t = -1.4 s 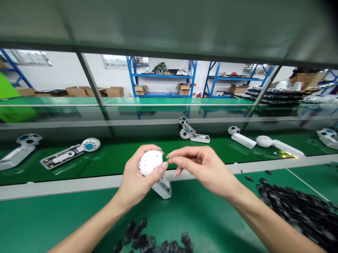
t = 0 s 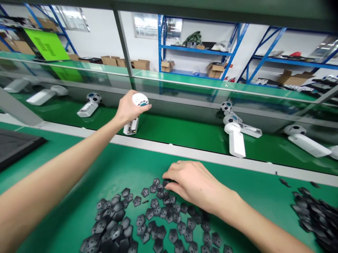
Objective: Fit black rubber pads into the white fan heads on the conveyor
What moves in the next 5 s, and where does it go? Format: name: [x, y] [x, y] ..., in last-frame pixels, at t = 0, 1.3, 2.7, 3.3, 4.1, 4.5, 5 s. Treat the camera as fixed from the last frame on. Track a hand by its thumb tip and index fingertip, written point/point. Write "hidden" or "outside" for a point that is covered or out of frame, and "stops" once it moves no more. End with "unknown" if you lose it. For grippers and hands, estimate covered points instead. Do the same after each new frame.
white handheld fan: [136, 111] [171, 135] [168, 141] [269, 127] stops
white handheld fan: [46, 94] [46, 94] [46, 94] [46, 94] [99, 109] [142, 122] [211, 137]
black pentagonal rubber pad: [166, 183] [191, 142] [171, 130] hidden hidden hidden hidden
black pentagonal rubber pad: hidden hidden hidden hidden [157, 183] [185, 145] [195, 129]
left hand: [150, 106]/[140, 98] [181, 119]/[172, 116] [182, 127]/[170, 120] [127, 98]/[122, 98] unknown
right hand: [167, 186]/[166, 184] [191, 141]/[188, 144] [204, 127]/[194, 132] [187, 141]/[183, 150] [157, 186]/[157, 185] [182, 147]/[182, 143] [195, 132]/[193, 131]

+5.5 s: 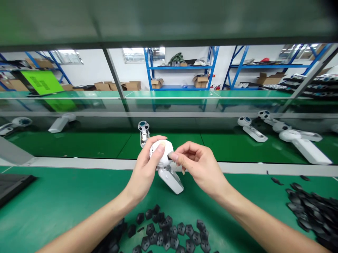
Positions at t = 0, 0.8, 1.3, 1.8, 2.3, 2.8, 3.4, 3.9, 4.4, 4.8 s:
white handheld fan: [166, 164] [164, 165] [164, 165] [160, 166] [172, 158] [250, 127] stops
white handheld fan: [62, 122] [62, 122] [62, 122] [62, 122] [62, 122] [62, 122] [101, 114] [112, 136] [144, 151] [153, 154]
black pentagonal rubber pad: hidden hidden hidden hidden hidden hidden hidden [157, 214] [160, 181] [162, 151]
left hand: [164, 143]/[165, 142] [179, 156]/[164, 144] [179, 157]/[163, 144] [169, 152]/[162, 145] [179, 136]/[171, 136] [118, 121]/[112, 120] [101, 112]/[98, 118] [122, 110]/[123, 120] [152, 136]/[153, 135] [151, 140]/[153, 140]
right hand: [165, 156]/[176, 158] [164, 159]/[171, 165] [164, 159]/[169, 166] [184, 137]/[178, 140] [177, 152]/[170, 158] [169, 166]/[168, 175] [163, 200]/[161, 200] [160, 215]/[163, 218] [158, 200]/[158, 207] [167, 155]/[160, 152]

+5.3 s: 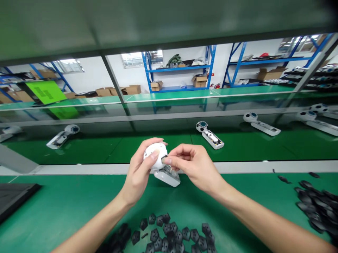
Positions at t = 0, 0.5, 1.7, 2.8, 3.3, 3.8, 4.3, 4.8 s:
white handheld fan: [161, 164] [160, 168] [264, 136] stops
white handheld fan: [63, 136] [63, 136] [63, 136] [63, 136] [63, 136] [110, 127] [142, 161] [156, 170]
black pentagonal rubber pad: hidden hidden [165, 218] [171, 181] [171, 180] [172, 180] [172, 179] [169, 159]
left hand: [158, 150]/[161, 143] [172, 160]/[163, 150] [155, 143]/[159, 144] [144, 149]/[143, 151] [125, 138]/[121, 135] [115, 123]/[114, 125] [151, 136]/[154, 145] [162, 148]/[159, 143]
right hand: [157, 163]/[168, 162] [174, 158]/[169, 160] [171, 218]/[176, 222] [166, 183]/[168, 185] unknown

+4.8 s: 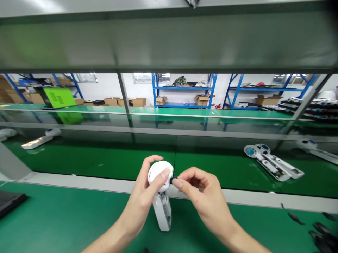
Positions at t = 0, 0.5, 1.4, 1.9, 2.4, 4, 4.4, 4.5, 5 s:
white handheld fan: [162, 193] [162, 193] [152, 172] [235, 155] stops
white handheld fan with lit LED: [42, 138] [42, 138] [42, 138] [42, 138] [42, 138] [86, 140] [101, 131] [103, 141] [149, 185]
black pentagonal rubber pad: [173, 181] [168, 188] hidden hidden hidden hidden hidden hidden hidden
black pentagonal rubber pad: hidden hidden hidden outside [167, 237] hidden hidden hidden [177, 197]
left hand: [167, 168]/[163, 161] [179, 183]/[166, 168] [154, 154]/[149, 152] [161, 161]/[162, 162] [146, 163]/[144, 165] [91, 138]/[75, 143] [107, 136]/[108, 137] [113, 135]/[114, 136] [154, 154]/[155, 156]
right hand: [173, 179]/[176, 187] [167, 186]/[169, 196] [163, 249]/[160, 251] outside [168, 237]/[165, 250] unknown

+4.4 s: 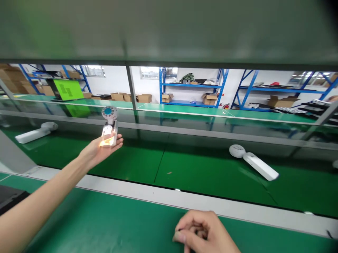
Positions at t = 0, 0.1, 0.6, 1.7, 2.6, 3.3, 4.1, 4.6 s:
white handheld fan with lit LED: [109, 126] [111, 139] [178, 206] [186, 208] [178, 200] [173, 191] outside outside
white handheld fan: [36, 132] [36, 132] [36, 132] [36, 132] [36, 132] [36, 132] [36, 132] [82, 140]
black pentagonal rubber pad: hidden hidden [214, 227] [202, 206] [197, 206] hidden hidden hidden
left hand: [115, 132]/[116, 132] [122, 131]/[123, 132] [173, 158]/[170, 159] [190, 184]/[179, 171] [211, 207]/[182, 174] [198, 189]/[182, 171] [171, 160]/[176, 165] [92, 144]/[85, 141]

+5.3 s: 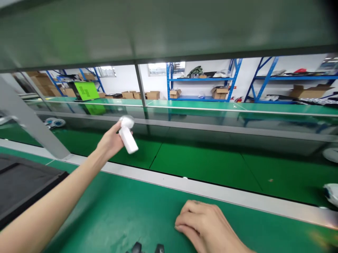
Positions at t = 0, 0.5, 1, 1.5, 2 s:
white handheld fan: [128, 134] [215, 216] [212, 209] [208, 212] [210, 219]
black pentagonal rubber pad: [193, 196] [209, 177] [203, 187] [206, 200] [207, 205]
left hand: [126, 124]/[129, 127] [184, 161]/[188, 184] [188, 176]/[185, 169] [198, 188]/[185, 166] [207, 196]/[191, 170]
right hand: [182, 220]/[175, 233] [211, 172]/[209, 178] [205, 182]/[206, 197] [198, 207]/[208, 212] [207, 229]/[213, 204]

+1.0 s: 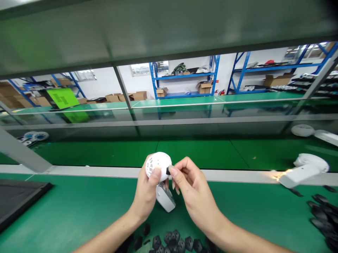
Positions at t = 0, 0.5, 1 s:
white handheld fan: [161, 179] [157, 182] [153, 185]
black pentagonal rubber pad: [169, 170] [167, 177] [168, 181]
left hand: [159, 165]/[163, 161] [161, 170]/[159, 158] [166, 175]/[162, 159]
right hand: [168, 165]/[174, 178] [157, 182]/[171, 187] [156, 192]/[175, 181]

